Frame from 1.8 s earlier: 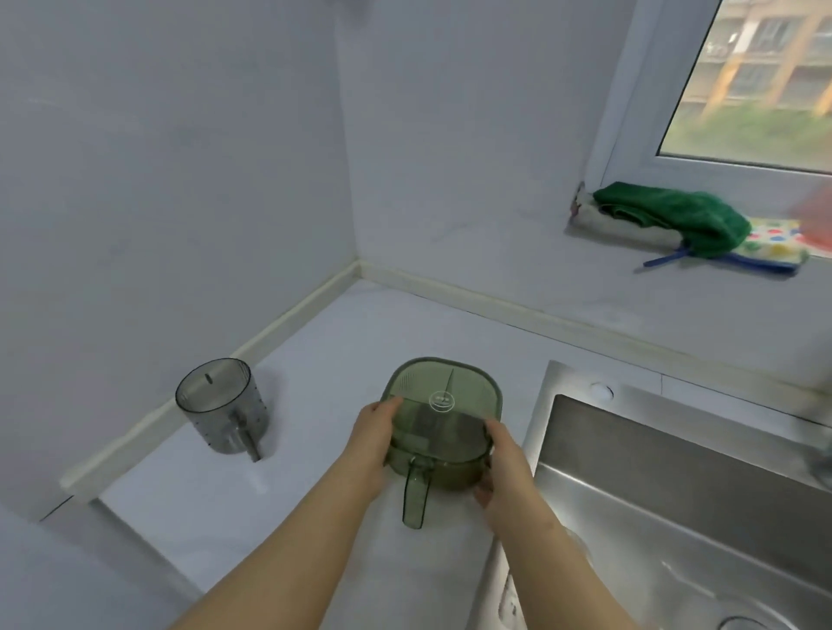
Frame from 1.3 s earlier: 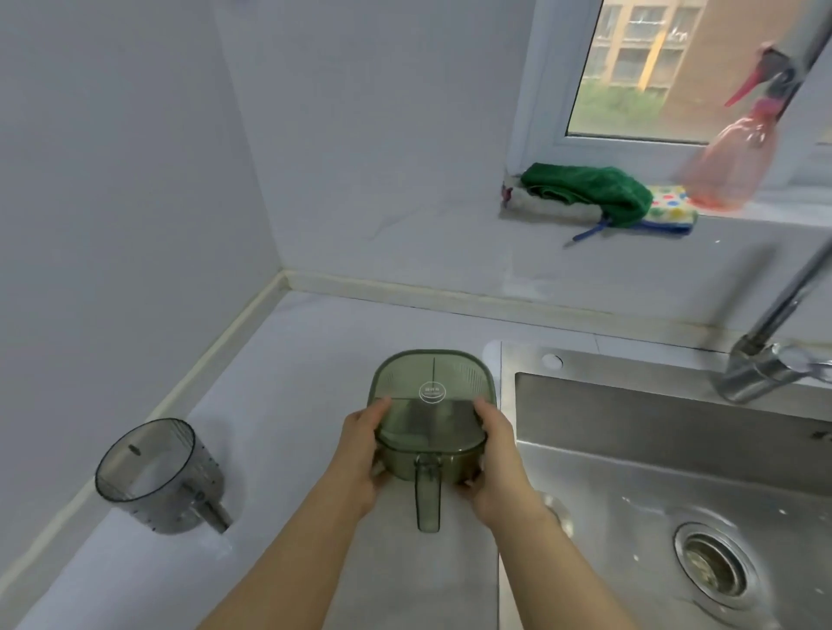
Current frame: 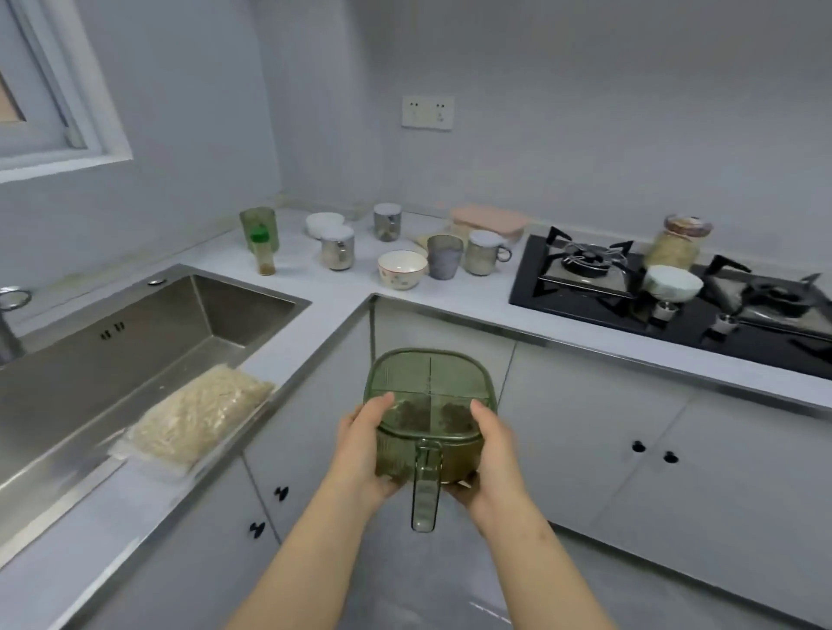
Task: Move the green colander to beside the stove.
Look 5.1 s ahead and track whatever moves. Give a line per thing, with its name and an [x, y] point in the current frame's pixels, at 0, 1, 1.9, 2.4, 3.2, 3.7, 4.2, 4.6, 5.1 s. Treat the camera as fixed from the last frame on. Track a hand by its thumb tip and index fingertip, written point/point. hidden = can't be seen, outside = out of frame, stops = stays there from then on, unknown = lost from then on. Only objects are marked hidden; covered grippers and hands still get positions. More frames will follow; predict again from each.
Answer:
green translucent container with handle: [429, 410] outside outside outside outside outside outside stops
left hand: [396, 397]/[391, 405] [816, 340]/[807, 350] outside outside outside outside outside outside outside
right hand: [464, 402]/[452, 408] outside outside outside outside outside outside outside outside

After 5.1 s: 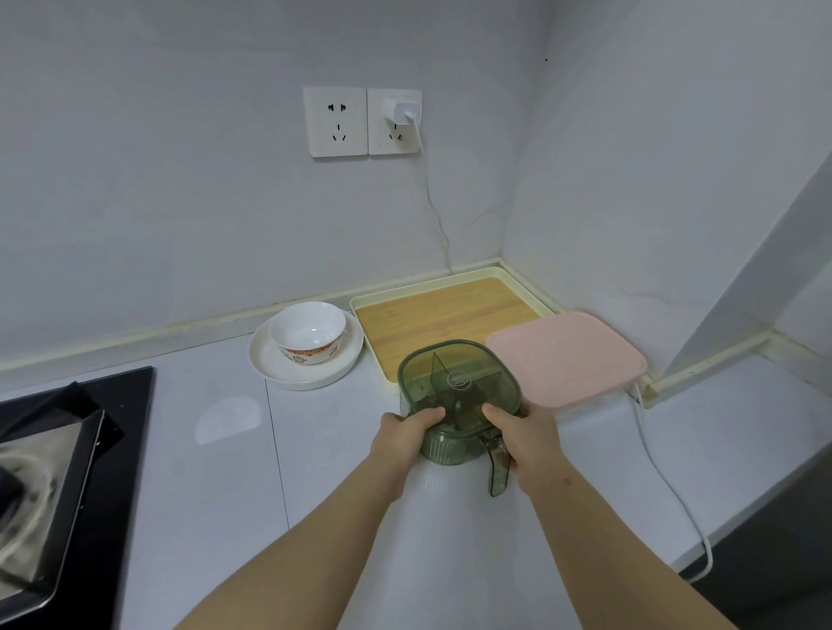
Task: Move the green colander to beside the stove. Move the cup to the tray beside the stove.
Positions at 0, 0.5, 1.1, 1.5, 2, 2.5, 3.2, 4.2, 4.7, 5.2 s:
left hand: [447, 406]/[418, 420] [451, 404]/[426, 420] [389, 372]/[388, 376] [299, 373]/[306, 372] outside unknown
right hand: [483, 407]/[484, 398] [477, 420]/[505, 406] [457, 384]/[484, 359] [390, 377]/[399, 356] outside unknown

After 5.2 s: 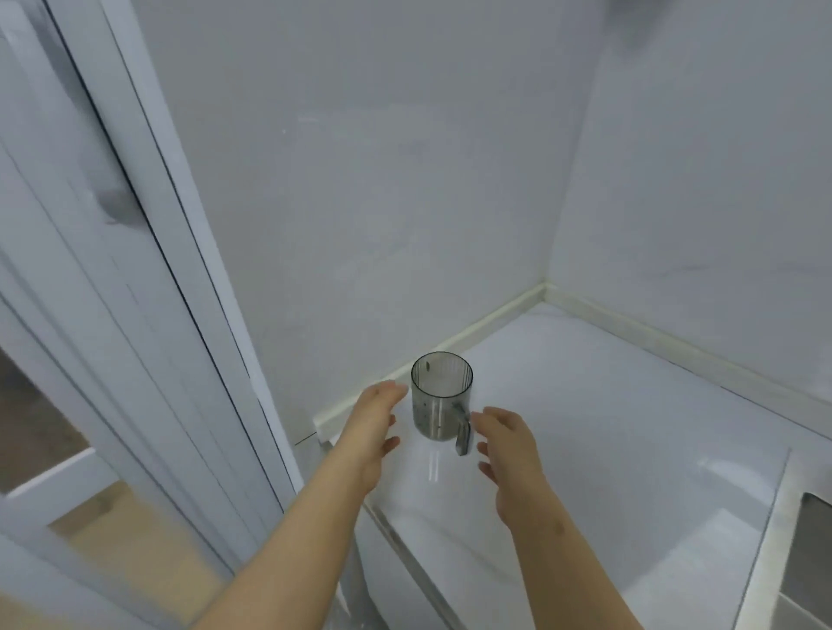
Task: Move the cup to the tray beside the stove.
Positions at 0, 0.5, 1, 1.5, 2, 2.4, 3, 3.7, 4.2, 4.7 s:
gray ribbed transparent cup with handle: [441, 395] [451, 391] [656, 585] hidden hidden hidden hidden hidden hidden hidden
left hand: [404, 384]/[400, 380] [434, 350]/[451, 356] [650, 524]/[679, 538] unknown
right hand: [471, 416]/[476, 409] [456, 401]/[450, 415] [640, 625]/[618, 629] unknown

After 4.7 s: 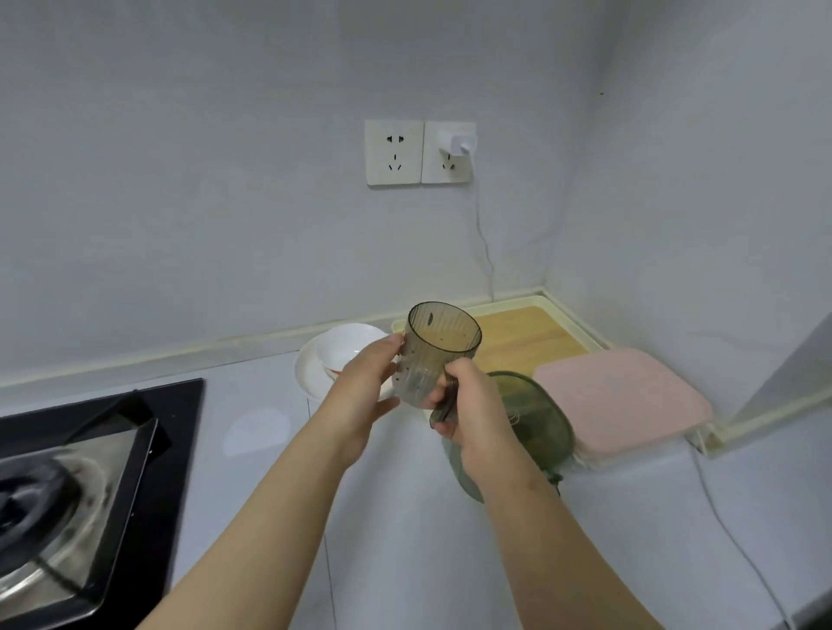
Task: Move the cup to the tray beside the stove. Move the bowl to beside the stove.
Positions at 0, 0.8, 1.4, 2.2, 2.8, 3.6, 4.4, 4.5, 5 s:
gray ribbed transparent cup with handle: [435, 353] [431, 308] [422, 313] [418, 313] [416, 310] [413, 307] hidden hidden hidden
left hand: [400, 334]/[421, 337] [340, 349]/[345, 352] [337, 356]/[344, 358] [328, 360]/[336, 360] [322, 366]/[331, 365] [307, 364]/[313, 362] outside outside unknown
right hand: [443, 378]/[441, 381] [436, 306]/[431, 324] [427, 314]/[425, 331] [426, 314]/[424, 331] [420, 312]/[418, 329] [406, 299]/[397, 305] outside outside unknown

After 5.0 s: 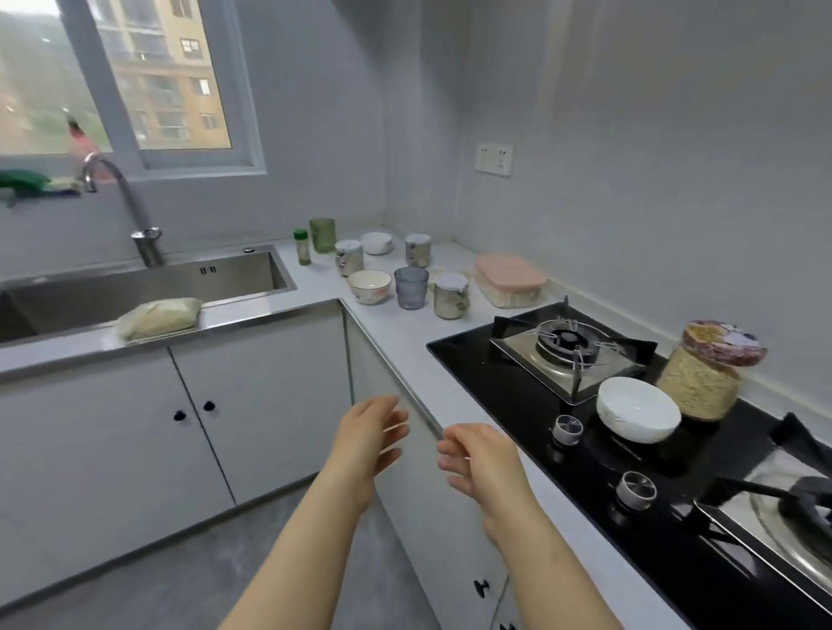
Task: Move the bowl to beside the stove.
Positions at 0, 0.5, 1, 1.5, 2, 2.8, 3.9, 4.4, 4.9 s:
red-rimmed patterned bowl: [369, 286] [369, 286] [369, 286] [366, 278] [372, 280] [385, 276] [378, 261] stops
small plain white bowl: [376, 243] [376, 243] [376, 243] [376, 243] [376, 243] [376, 243] [376, 243] [374, 240] [369, 217]
left hand: [395, 399]/[401, 401] [276, 363]/[282, 364] [274, 282]/[280, 284] [303, 256]/[309, 260] [330, 253]/[333, 257] [358, 244]/[352, 232] [355, 224]/[357, 217] [366, 243]/[368, 245] [370, 218]/[367, 221]
right hand: [449, 431]/[439, 432] [319, 371]/[315, 371] [308, 290]/[303, 292] [355, 281]/[365, 291] [368, 286]/[381, 288] [385, 274]/[392, 285] [383, 254]/[382, 267] [386, 257]/[386, 271] [392, 255]/[385, 265]

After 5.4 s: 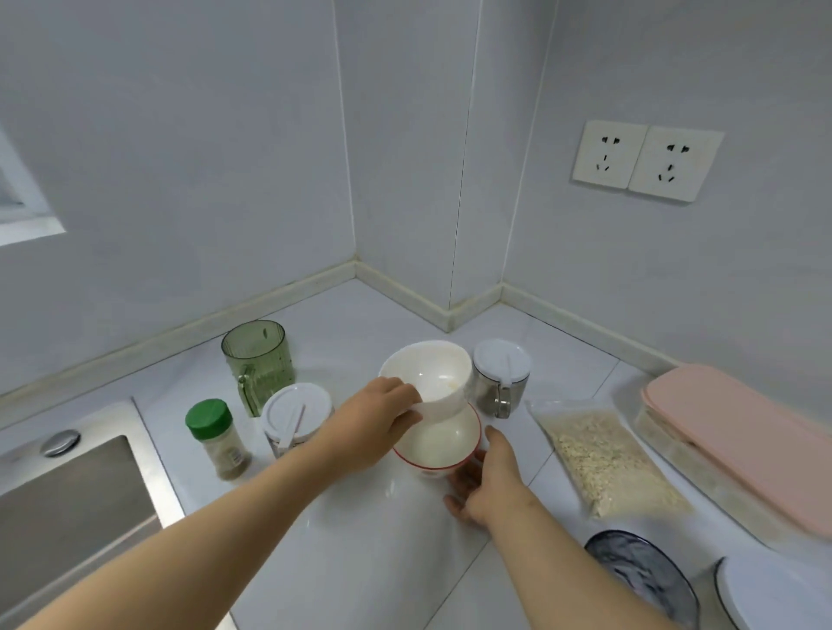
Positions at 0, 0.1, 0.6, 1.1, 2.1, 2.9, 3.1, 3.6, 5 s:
red-rimmed patterned bowl: [438, 442] [440, 448] [443, 467] [445, 468] [432, 466] [430, 478] [486, 497] hidden hidden
small plain white bowl: [426, 378] [425, 394] [436, 422] [436, 421] [435, 421] [441, 426] [501, 431] hidden hidden
left hand: [418, 402]/[418, 393] [419, 419]/[411, 417] [419, 461]/[413, 468] [435, 442]/[434, 428] [411, 432]/[412, 431] [401, 405]/[407, 406] [452, 405]/[452, 404] unknown
right hand: [477, 429]/[456, 447] [476, 428]/[455, 446] [475, 425]/[453, 444] [470, 414]/[451, 437] [457, 429]/[458, 425] [465, 435]/[467, 438] [539, 451]/[535, 454] unknown

